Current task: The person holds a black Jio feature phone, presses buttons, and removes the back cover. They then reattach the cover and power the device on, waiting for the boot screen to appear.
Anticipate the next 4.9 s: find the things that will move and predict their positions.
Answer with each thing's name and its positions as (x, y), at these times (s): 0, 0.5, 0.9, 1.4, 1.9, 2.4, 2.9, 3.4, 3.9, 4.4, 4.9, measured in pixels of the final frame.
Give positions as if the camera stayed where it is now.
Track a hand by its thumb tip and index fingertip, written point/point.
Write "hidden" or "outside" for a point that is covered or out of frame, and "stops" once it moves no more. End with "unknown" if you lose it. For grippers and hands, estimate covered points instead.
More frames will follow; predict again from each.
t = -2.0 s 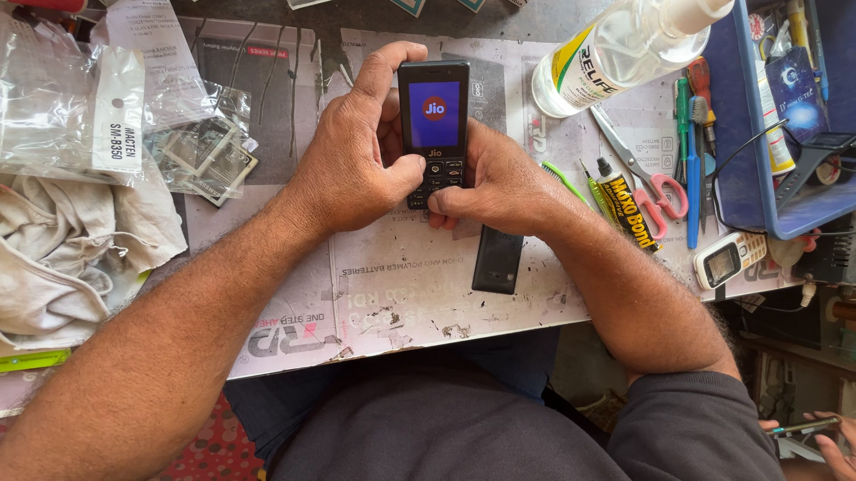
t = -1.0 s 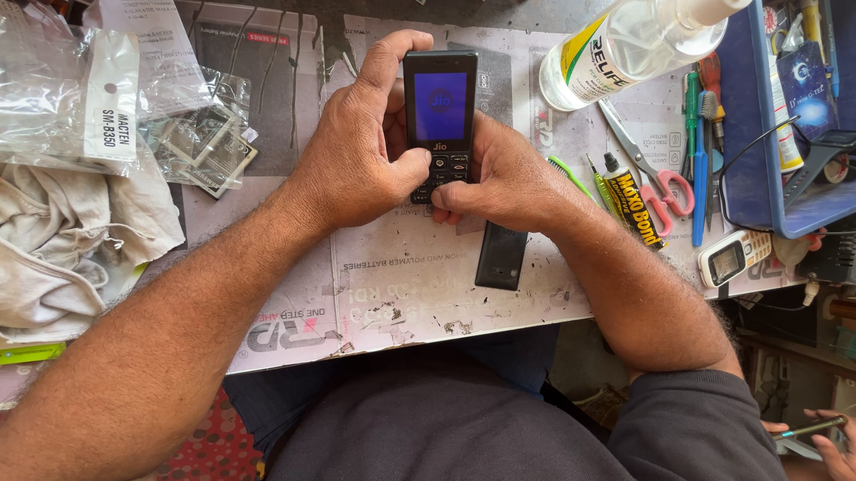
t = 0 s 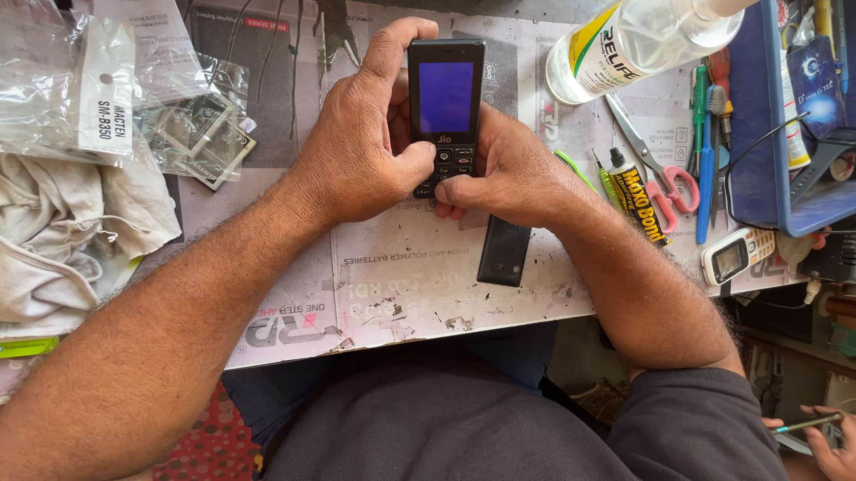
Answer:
black Jio feature phone: (444, 119) (447, 119) (448, 119) (449, 119) (451, 120) (451, 120) (452, 124) (451, 124) (445, 107) (431, 107) (432, 108)
left hand: (419, 149)/(431, 26) (423, 151)/(432, 28) (424, 151)/(430, 32) (426, 150)/(431, 35) (427, 152)/(431, 34) (429, 153)/(434, 30) (432, 160)/(432, 35) (432, 159)/(434, 38) (414, 146)/(433, 37) (402, 149)/(429, 67) (401, 148)/(432, 71)
right hand: (444, 188)/(430, 121) (446, 189)/(428, 128) (450, 188)/(433, 123) (447, 190)/(435, 128) (447, 190)/(434, 131) (448, 190)/(435, 134) (450, 195)/(433, 125) (447, 195)/(431, 135) (447, 182)/(428, 107) (469, 154)/(424, 108) (467, 149)/(425, 98)

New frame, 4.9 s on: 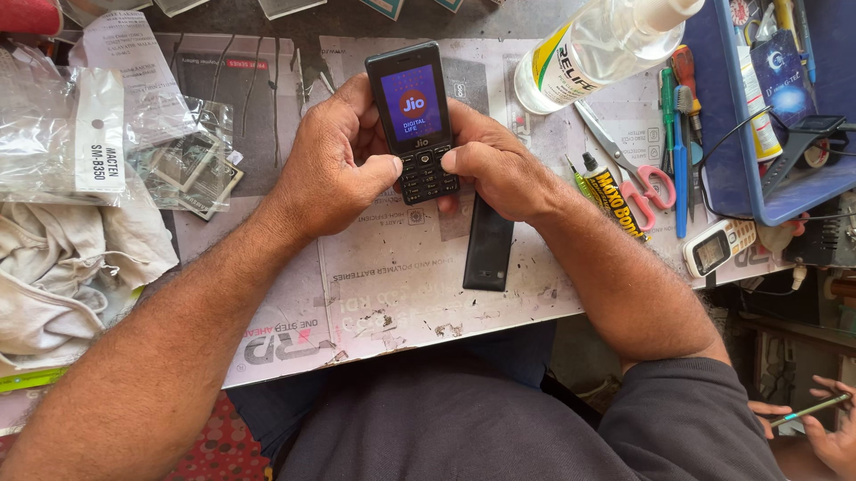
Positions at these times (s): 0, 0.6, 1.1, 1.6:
black Jio feature phone: (416, 124) (424, 125) (478, 120) (479, 118)
left hand: (388, 164)/(412, 90) (400, 167)/(419, 96) (396, 124)/(400, 97) (400, 118)/(417, 106)
right hand: (452, 161)/(410, 115) (424, 173)/(418, 111) (541, 139)/(412, 149) (538, 127)/(411, 145)

